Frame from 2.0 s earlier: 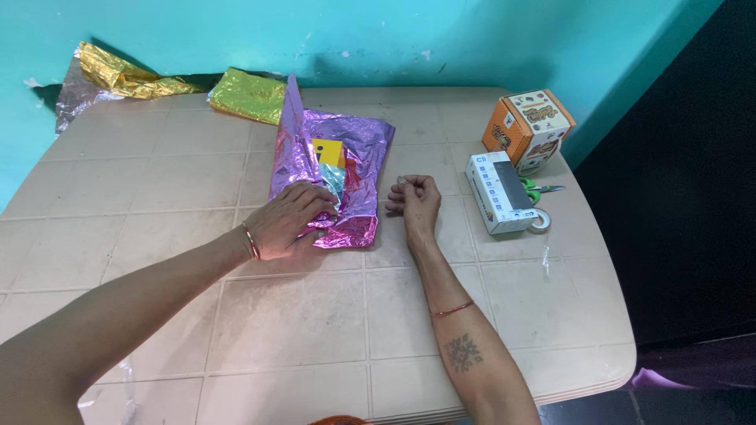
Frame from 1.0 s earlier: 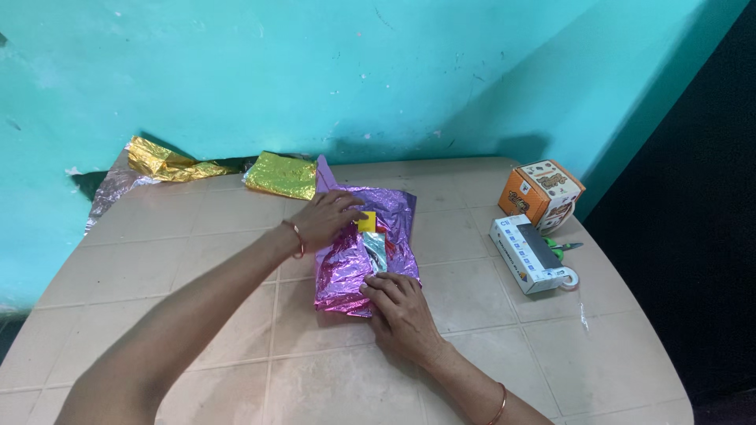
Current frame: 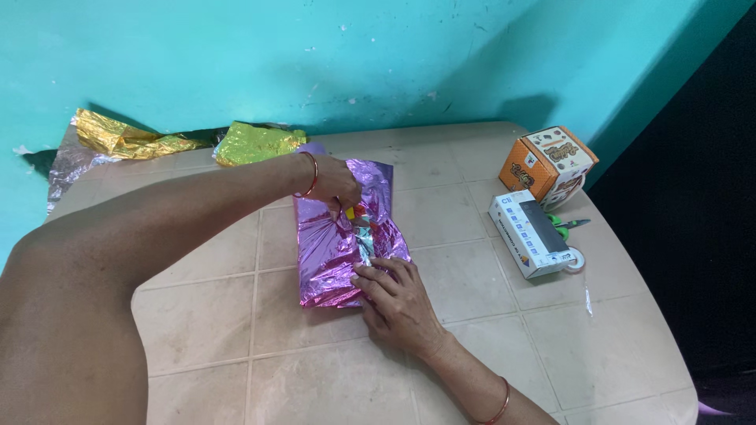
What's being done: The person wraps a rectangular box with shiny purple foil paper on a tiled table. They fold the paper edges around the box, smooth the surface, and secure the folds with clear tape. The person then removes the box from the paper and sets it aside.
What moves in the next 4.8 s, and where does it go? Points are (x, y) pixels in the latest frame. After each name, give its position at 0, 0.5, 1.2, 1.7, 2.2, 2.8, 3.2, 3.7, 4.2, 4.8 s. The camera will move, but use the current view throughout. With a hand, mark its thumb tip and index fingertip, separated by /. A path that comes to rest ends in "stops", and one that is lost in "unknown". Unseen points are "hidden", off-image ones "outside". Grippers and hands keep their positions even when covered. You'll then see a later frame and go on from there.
shiny purple foil wrapping paper: (345, 238) (310, 248) (306, 260) (301, 261) (311, 264) (284, 224) (274, 224) (282, 231) stops
yellow and red rectangular box: (351, 214) (327, 213) (292, 212) (291, 213) (293, 212) (289, 215) (289, 213) (297, 214) stops
left hand: (331, 216)/(342, 208) (309, 225)/(309, 214) (342, 274)/(352, 248) (347, 274)/(348, 251) (356, 264)/(359, 244) (352, 257)/(363, 241) (356, 253)/(360, 241) (358, 255)/(364, 240) (360, 251)/(363, 243) (363, 251)/(370, 244)
right hand: (365, 302)/(356, 279) (354, 310)/(359, 267) (401, 263)/(407, 244) (405, 257)/(410, 246) (404, 254)/(406, 248) (411, 253)/(415, 236) (394, 239)/(391, 223) (392, 235)/(392, 228) (398, 230)/(400, 221) (389, 230)/(390, 225)

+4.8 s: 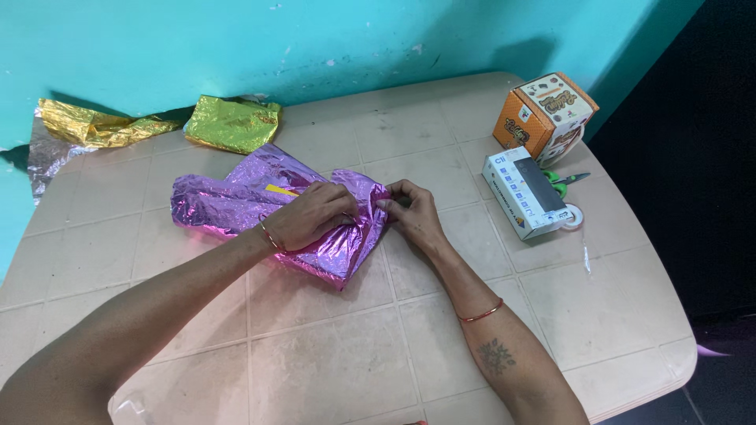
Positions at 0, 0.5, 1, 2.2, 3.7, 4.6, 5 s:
shiny purple foil wrapping paper: (269, 209) (267, 209) (270, 210) (292, 237) (290, 221) (288, 227) (282, 223)
yellow and red rectangular box: (281, 191) (281, 193) (281, 192) hidden hidden (271, 190) (263, 187)
left hand: (349, 224)/(356, 216) (351, 222)/(353, 213) (352, 224)/(353, 212) (350, 217)/(358, 210) (336, 197)/(347, 190) (370, 200)/(370, 194) (363, 192)/(364, 186)
right hand: (377, 200)/(378, 194) (387, 198)/(390, 198) (391, 213)/(382, 208) (382, 223)/(368, 216) (353, 226)/(362, 222) (352, 222)/(373, 189) (354, 213)/(380, 186)

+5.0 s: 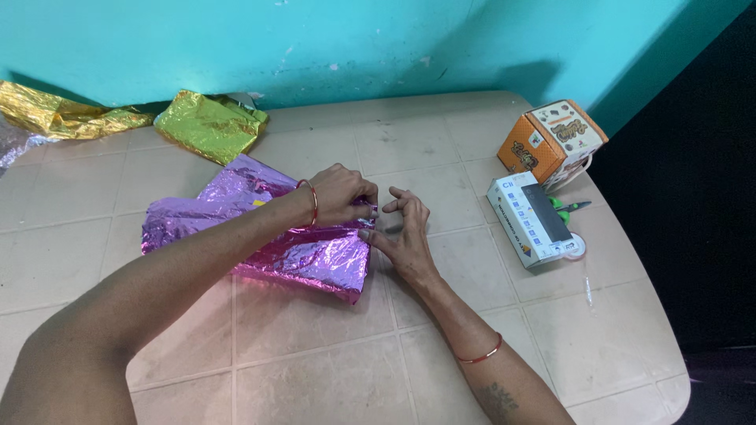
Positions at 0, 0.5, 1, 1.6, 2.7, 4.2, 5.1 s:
left hand: (367, 213)/(368, 206) (372, 209)/(367, 197) (363, 197)/(368, 203) (354, 179)/(346, 178) (349, 187)/(353, 180) (364, 206)/(371, 202) (354, 221)/(359, 201)
right hand: (357, 236)/(385, 207) (359, 235)/(386, 211) (358, 232)/(386, 207) (360, 233)/(390, 208) (360, 236)/(382, 204) (363, 237)/(370, 217) (366, 235)/(373, 221)

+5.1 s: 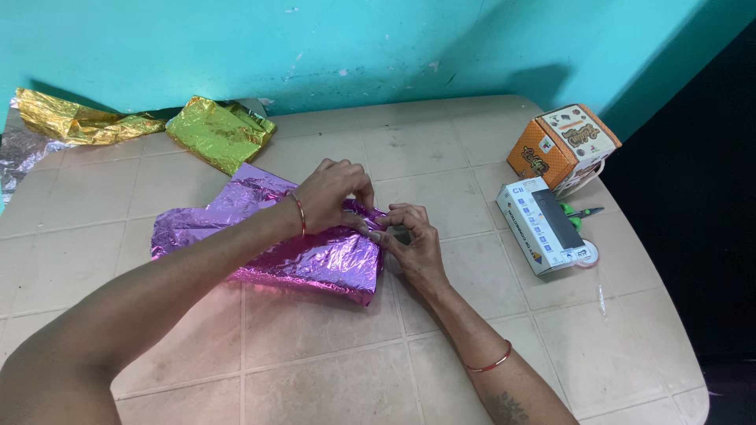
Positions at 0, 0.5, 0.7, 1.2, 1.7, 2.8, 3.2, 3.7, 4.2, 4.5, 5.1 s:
shiny purple foil wrapping paper: (281, 250) (258, 228) (258, 227) (261, 227) (270, 233) (291, 226) (283, 224) (281, 219) (277, 212) (265, 203) (339, 211)
yellow and red rectangular box: hidden (275, 211) (271, 210) (271, 209) (272, 210) (287, 203) (279, 202) (281, 204) (282, 200) (273, 189) (305, 180)
left hand: (359, 224)/(363, 204) (366, 255)/(370, 227) (371, 256)/(371, 223) (372, 251)/(371, 227) (373, 251)/(371, 203) (373, 252)/(376, 219) (368, 247)/(367, 233) (354, 297)/(382, 230) (319, 285)/(370, 221) (312, 285)/(362, 217) (328, 298)/(382, 241)
right hand: (371, 238)/(377, 224) (372, 238)/(376, 224) (384, 226)/(375, 221) (385, 232)/(394, 214) (385, 232)/(391, 220) (401, 230)/(397, 237) (404, 224)/(388, 218) (405, 226)/(392, 217) (419, 222)/(403, 215) (393, 240)/(373, 228) (380, 221)/(354, 220)

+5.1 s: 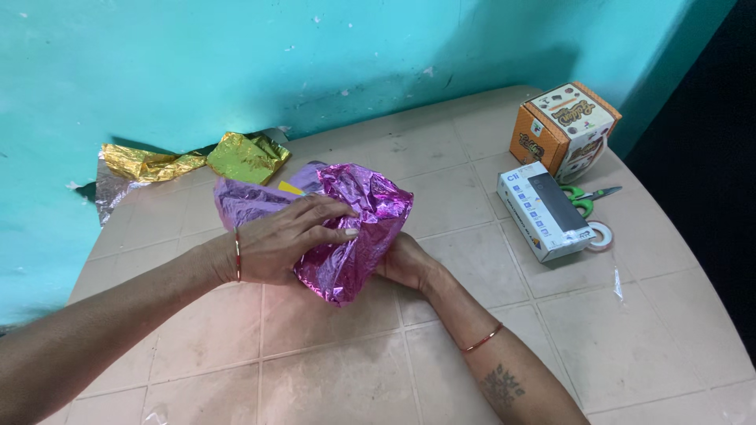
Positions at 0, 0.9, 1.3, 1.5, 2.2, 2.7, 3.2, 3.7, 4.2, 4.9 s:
shiny purple foil wrapping paper: (325, 213) (339, 231) (326, 228) (323, 215) (370, 207) (358, 213) (331, 223) (331, 221) (334, 213) (327, 203)
yellow and red rectangular box: (292, 188) (336, 205) (309, 201) (313, 188) (372, 180) (366, 189) (343, 205) (341, 203) (337, 196) (337, 191)
left hand: (315, 289)/(352, 233) (341, 299)/(389, 299) (315, 300)/(366, 264) (317, 283)/(369, 258) (353, 280)/(409, 282) (352, 280)/(392, 292) (320, 293)/(375, 297) (309, 290)/(373, 287) (311, 281)/(390, 247) (321, 288)/(395, 243)
right hand: (370, 220)/(348, 222) (370, 239)/(356, 225) (410, 198)/(390, 201) (398, 210)/(380, 214) (402, 213)/(390, 195) (385, 211)/(373, 203) (399, 185)/(379, 203) (384, 219)/(382, 221) (397, 201)/(395, 204) (385, 196)/(395, 195)

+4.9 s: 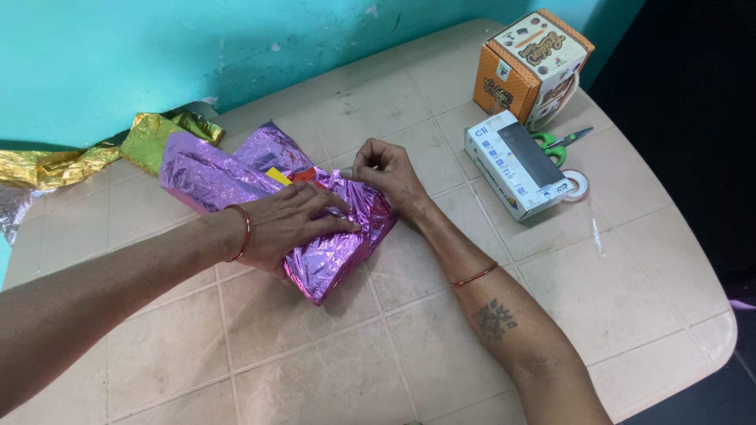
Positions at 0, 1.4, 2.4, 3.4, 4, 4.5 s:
shiny purple foil wrapping paper: (278, 192) (265, 202) (267, 205) (265, 200) (260, 202) (251, 207)
yellow and red rectangular box: (287, 177) (284, 181) (283, 181) (279, 179) (277, 183) (273, 186)
left hand: (288, 290)/(364, 228) (297, 303)/(358, 244) (302, 280)/(353, 242) (300, 298)/(363, 225) (300, 297)/(358, 222) (308, 298)/(355, 218)
right hand: (344, 173)/(356, 170) (401, 198)/(379, 187) (376, 242)/(369, 227) (392, 209)/(409, 216) (376, 216)/(385, 225) (383, 225)/(381, 223)

